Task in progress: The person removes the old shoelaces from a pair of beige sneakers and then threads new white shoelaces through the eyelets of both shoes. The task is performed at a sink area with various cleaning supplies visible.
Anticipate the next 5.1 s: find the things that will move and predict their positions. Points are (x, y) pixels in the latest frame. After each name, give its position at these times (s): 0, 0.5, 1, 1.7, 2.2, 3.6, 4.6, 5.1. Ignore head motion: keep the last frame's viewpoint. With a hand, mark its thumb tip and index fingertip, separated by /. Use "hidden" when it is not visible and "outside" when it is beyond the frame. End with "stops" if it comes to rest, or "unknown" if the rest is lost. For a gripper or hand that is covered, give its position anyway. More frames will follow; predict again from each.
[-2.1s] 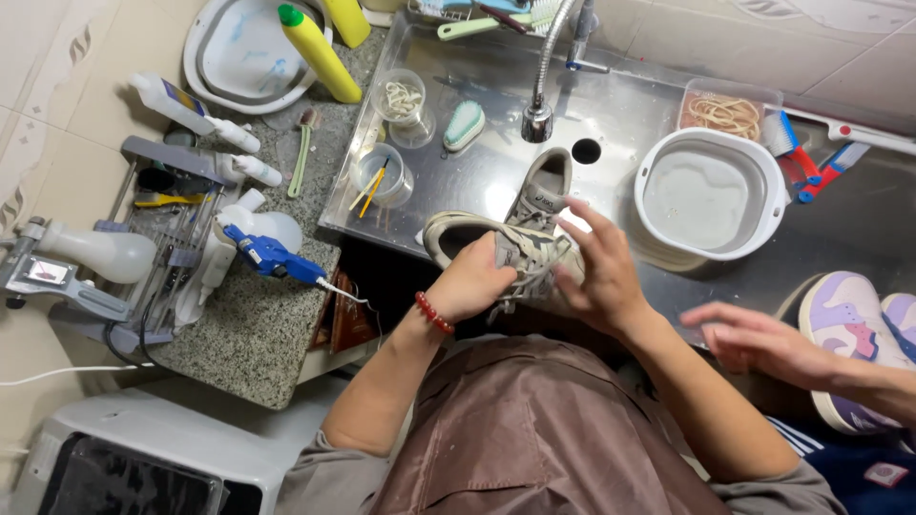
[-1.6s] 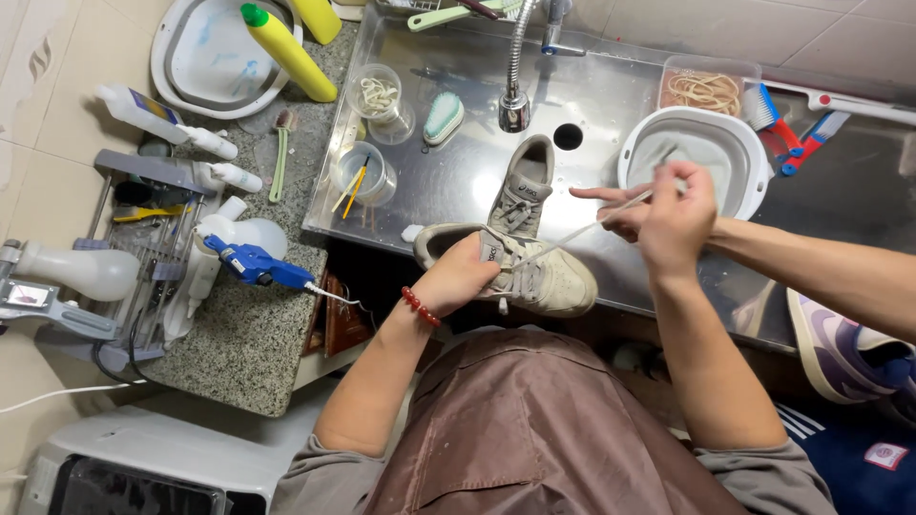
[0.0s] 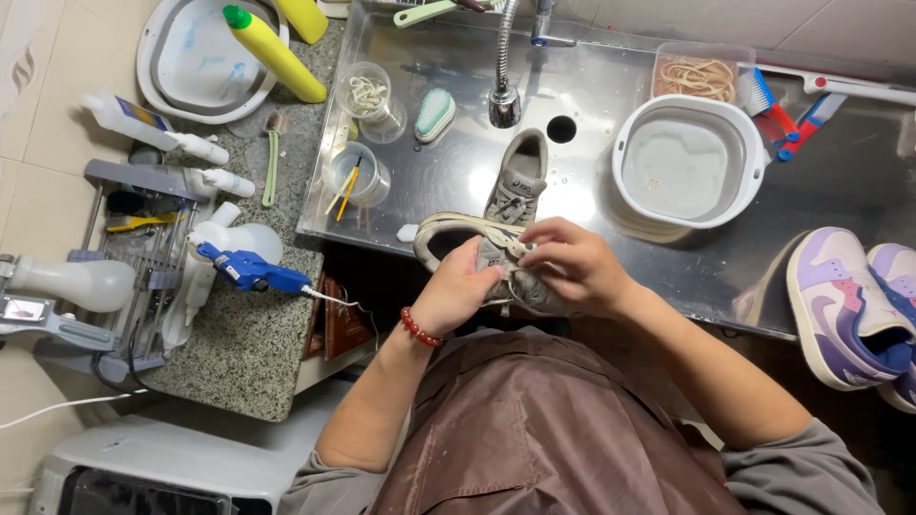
beige sneaker with dark stripes: (504, 263) (521, 269) (516, 277) (520, 277) (575, 244) (718, 229) (680, 192) (654, 138)
old off-white shoelace: (518, 263) (547, 258) (542, 286) (565, 269) (593, 277) (745, 225) (690, 218) (655, 248)
left hand: (502, 267)/(511, 247) (512, 275)/(523, 254) (509, 282)/(516, 259) (510, 281)/(523, 265) (564, 267)/(579, 237) (696, 259)/(702, 241) (670, 210)/(671, 195) (623, 151)/(624, 130)
right hand: (541, 271)/(526, 256) (560, 226)/(569, 236) (579, 299)/(576, 284) (714, 221)/(701, 227) (603, 309)/(651, 244) (725, 282)/(761, 275) (695, 264)/(711, 258) (676, 356)/(685, 350)

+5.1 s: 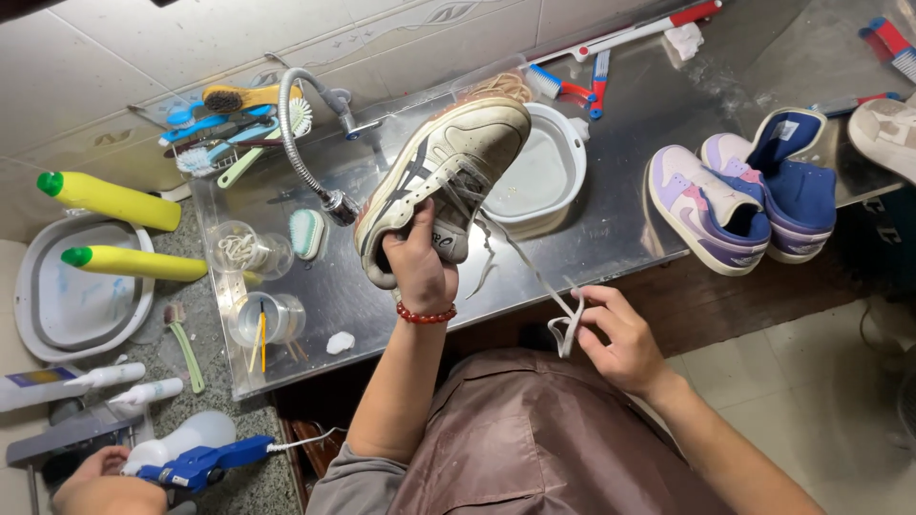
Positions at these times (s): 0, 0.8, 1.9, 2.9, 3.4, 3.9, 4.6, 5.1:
beige sneaker with dark stripes: (444, 183) (465, 238) (477, 253) (397, 279) (443, 270) (445, 282) (486, 278) (499, 190)
old off-white shoelace: (515, 255) (517, 245) (536, 233) (419, 313) (453, 270) (478, 280) (504, 265) (531, 183)
left hand: (427, 204)/(419, 189) (504, 278)/(503, 261) (484, 276)/(484, 261) (408, 291)/(416, 275) (434, 282)/(448, 265) (469, 305)/(471, 267) (489, 317)/(484, 286) (499, 256)/(495, 220)
right hand: (576, 335)/(577, 327) (538, 238)/(532, 241) (626, 124)/(625, 117) (435, 301)/(406, 292) (472, 198)/(476, 196) (488, 213)/(489, 212) (579, 199)/(576, 196) (536, 243)/(540, 224)

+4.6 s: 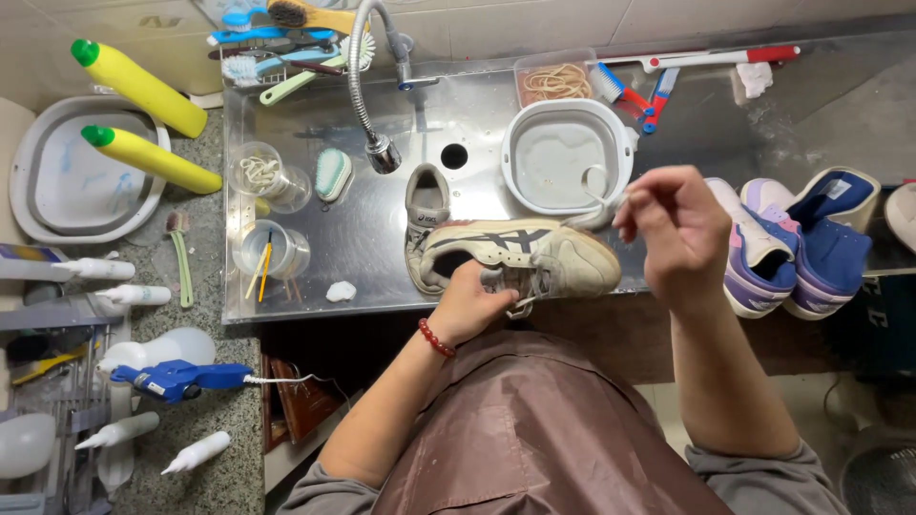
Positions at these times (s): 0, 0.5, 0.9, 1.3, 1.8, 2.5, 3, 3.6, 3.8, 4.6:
beige sneaker with dark stripes: (521, 257) (575, 165) (558, 138) (550, 149) (551, 178) (496, 159) (444, 143) (496, 176) (490, 176) (480, 175)
old off-white shoelace: (558, 243) (615, 161) (580, 162) (587, 159) (561, 173) (532, 207) (499, 235) (525, 198) (525, 200) (533, 228)
left hand: (517, 296)/(517, 266) (562, 231)/(563, 195) (534, 192)/(523, 156) (545, 185)/(535, 162) (554, 209)/(545, 188) (491, 178)/(487, 156) (434, 162)/(408, 134) (494, 203)/(479, 179) (486, 203)/(475, 179) (516, 224)/(510, 202)
right hand: (652, 189)/(649, 186) (604, 224)/(615, 205) (611, 224)/(621, 216) (585, 202)/(594, 194) (576, 219)/(595, 209) (546, 260)/(571, 235) (529, 330)/(536, 326) (517, 226)/(526, 216) (519, 248)/(519, 231) (545, 222)/(542, 215)

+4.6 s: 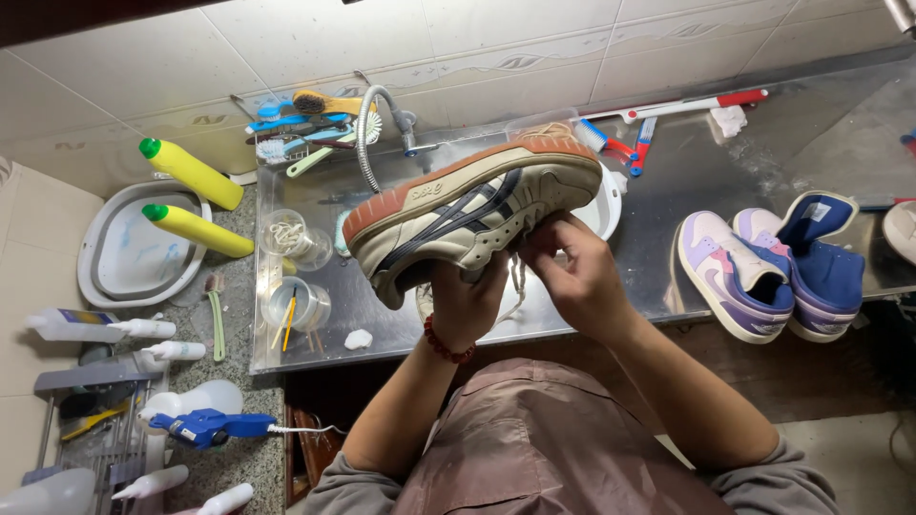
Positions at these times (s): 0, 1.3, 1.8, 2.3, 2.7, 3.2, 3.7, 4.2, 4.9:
beige sneaker with dark stripes: (469, 212) (460, 215) (462, 236) (456, 245) (468, 260) (466, 229) (459, 234) (438, 237) (404, 254)
old off-white shoelace: (521, 257) (551, 224) (497, 284) (492, 289) (587, 234) (500, 261) (494, 271) (486, 230) (452, 270)
left hand: (504, 255)/(498, 235) (472, 256)/(478, 235) (484, 268)/(493, 245) (475, 269)/(479, 246) (464, 280)/(464, 257) (473, 268)/(475, 253) (482, 284)/(464, 266) (463, 268)/(455, 250) (419, 262)/(405, 244)
right hand: (532, 252)/(528, 246) (680, 172)/(695, 167) (531, 245)/(528, 237) (515, 256)/(525, 256) (732, 144)/(732, 150) (527, 254)/(534, 240) (499, 260)/(517, 241) (482, 237)/(487, 227) (454, 294)/(458, 281)

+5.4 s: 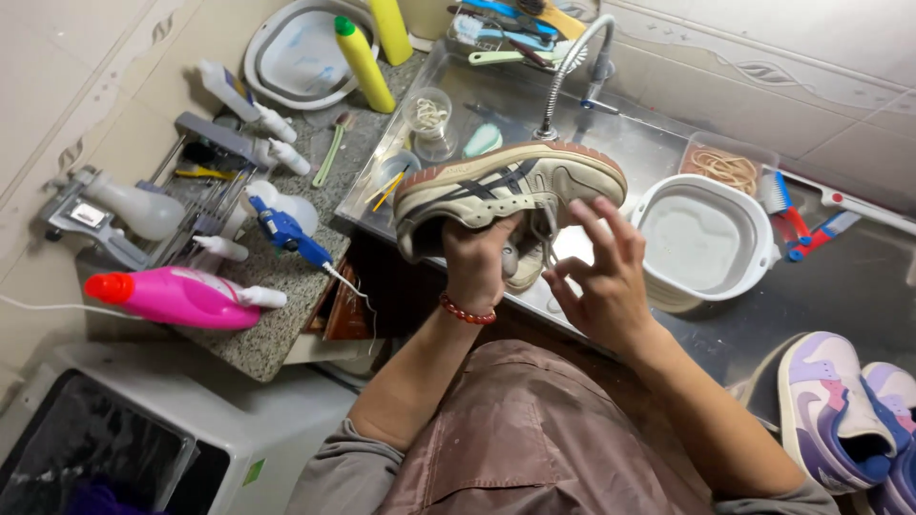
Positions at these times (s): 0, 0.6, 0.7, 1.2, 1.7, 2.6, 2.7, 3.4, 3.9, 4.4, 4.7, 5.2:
beige sneaker with dark stripes: (504, 197) (425, 186) (451, 193) (457, 180) (467, 170) (539, 206) (537, 191) (564, 224) (566, 272) (564, 277) (570, 304) (600, 249)
old off-white shoelace: (547, 236) (487, 230) (502, 227) (503, 227) (538, 269) (603, 251) (600, 250) (568, 277) (601, 292) (604, 290) (745, 285) (693, 292)
left hand: (517, 209)/(509, 193) (435, 196)/(415, 177) (468, 208)/(446, 187) (466, 191)/(437, 170) (452, 182)/(427, 156) (572, 256)/(576, 256) (574, 235)/(582, 226) (551, 248)/(577, 222) (555, 286)/(582, 267) (561, 285)/(585, 271) (562, 313)/(586, 297) (592, 280)/(606, 255)
right hand: (540, 276)/(556, 271) (516, 312)/(523, 300) (506, 280)/(524, 255) (520, 313)/(523, 312) (596, 372)/(600, 364) (616, 229)/(626, 223) (611, 228)/(606, 218) (609, 258)/(626, 237) (699, 237)/(689, 229) (654, 265)/(656, 259) outside (800, 409)/(776, 374)

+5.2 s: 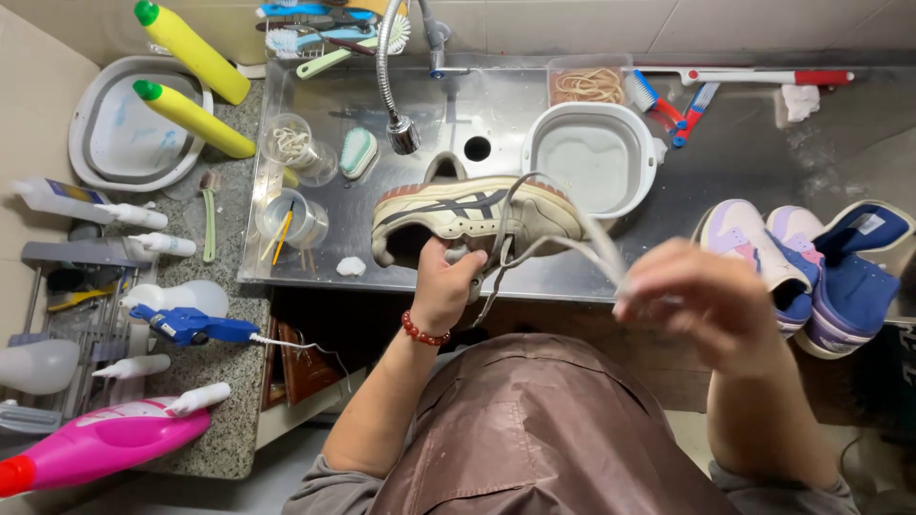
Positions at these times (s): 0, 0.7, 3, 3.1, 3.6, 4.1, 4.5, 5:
beige sneaker with dark stripes: (478, 223) (463, 198) (443, 234) (442, 246) (456, 291) (519, 320) (503, 306) (467, 247)
old off-white shoelace: (544, 243) (501, 237) (650, 406) (592, 359) (532, 344) (596, 425) (593, 485) (610, 451)
left hand: (483, 256)/(486, 227) (469, 256)/(467, 255) (443, 269)/(451, 251) (446, 288)/(456, 270) (468, 336)/(483, 329) (514, 352)/(531, 354) (494, 326)/(511, 330) (447, 245)/(460, 228)
right hand: (666, 314)/(638, 289) (510, 225)/(529, 220) outside/(771, 513) (624, 450)/(639, 421) (541, 348)/(548, 346) (598, 434)/(605, 436) outside (669, 465)/(692, 466)

